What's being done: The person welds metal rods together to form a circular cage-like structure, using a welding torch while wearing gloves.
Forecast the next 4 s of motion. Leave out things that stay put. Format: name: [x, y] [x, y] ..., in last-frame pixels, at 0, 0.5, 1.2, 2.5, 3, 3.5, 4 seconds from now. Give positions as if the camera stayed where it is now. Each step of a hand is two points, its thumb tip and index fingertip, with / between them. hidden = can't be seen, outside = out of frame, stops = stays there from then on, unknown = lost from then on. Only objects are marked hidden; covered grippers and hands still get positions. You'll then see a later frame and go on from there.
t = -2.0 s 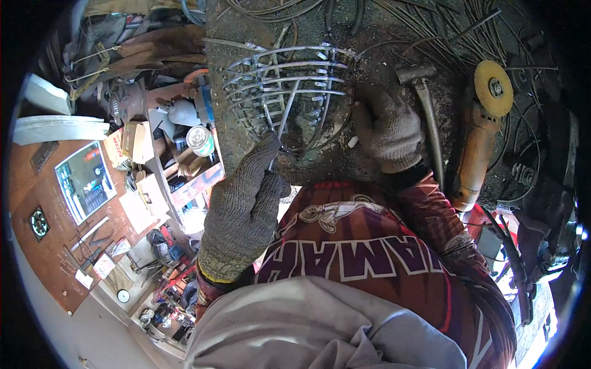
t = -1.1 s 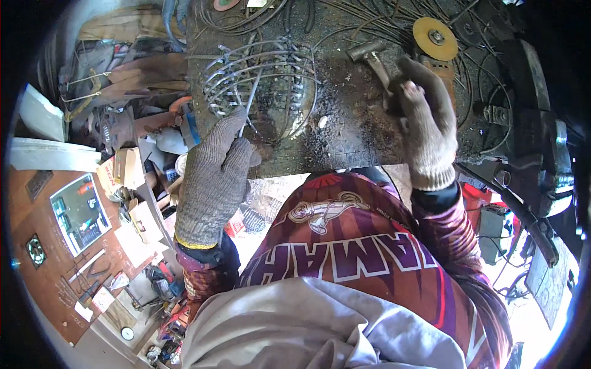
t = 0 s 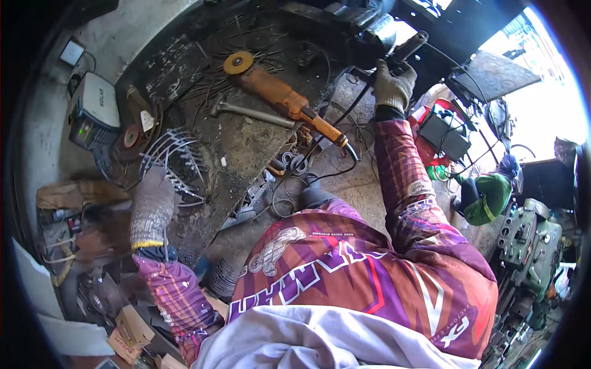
black welding electrode holder: [404, 52] [405, 52] [404, 47] [419, 60] [462, 82] [453, 42] [311, 9]
left hand: [165, 185]/[167, 171] [168, 180]/[168, 179] [167, 184]/[167, 177] [172, 185]/[170, 175] [171, 182]/[168, 180] [174, 176]/[171, 172] [168, 185]/[166, 179]
right hand: [380, 60]/[401, 65] [378, 61]/[389, 67] [375, 62]/[386, 65] [385, 59]/[400, 66] [442, 89]/[449, 75] [454, 91]/[444, 59] [346, 40]/[336, 34]

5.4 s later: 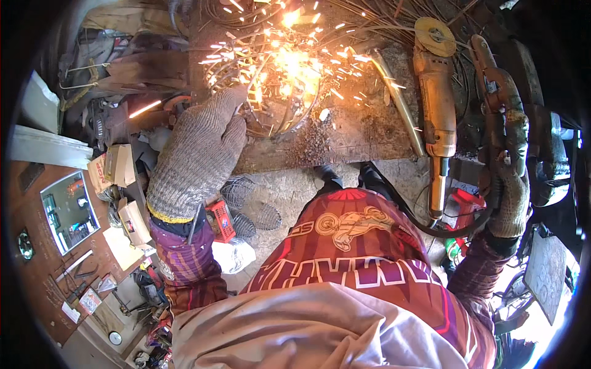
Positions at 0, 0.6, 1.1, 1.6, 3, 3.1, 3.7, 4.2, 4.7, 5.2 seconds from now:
black welding electrode holder: [506, 106] [527, 112] [521, 118] [512, 115] [522, 126] [521, 126] [513, 110] [510, 108] [506, 105] [519, 116]
right hand: [502, 154]/[498, 146] [508, 174]/[516, 150] [505, 163]/[517, 139] [496, 160]/[491, 152] [502, 148]/[492, 141] [502, 148]/[493, 141] [502, 149]/[497, 141] [500, 146]/[491, 137] [506, 146]/[491, 140] [505, 148]/[499, 138]

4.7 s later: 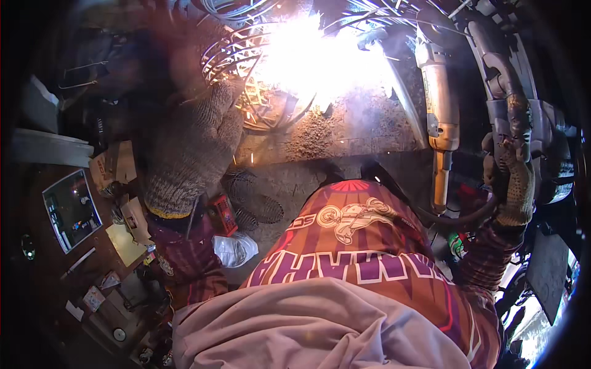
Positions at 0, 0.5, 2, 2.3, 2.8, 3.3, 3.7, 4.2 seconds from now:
black welding electrode holder: [510, 100] [523, 111] [524, 114] [521, 113] [515, 105] [512, 102] [509, 100] [522, 111]
left hand: [231, 116]/[237, 90] [234, 110]/[242, 84] [218, 126]/[229, 101] [230, 113]/[238, 88] [228, 113]/[233, 85] [220, 119]/[226, 93] [217, 118]/[225, 90] [230, 115]/[239, 88]

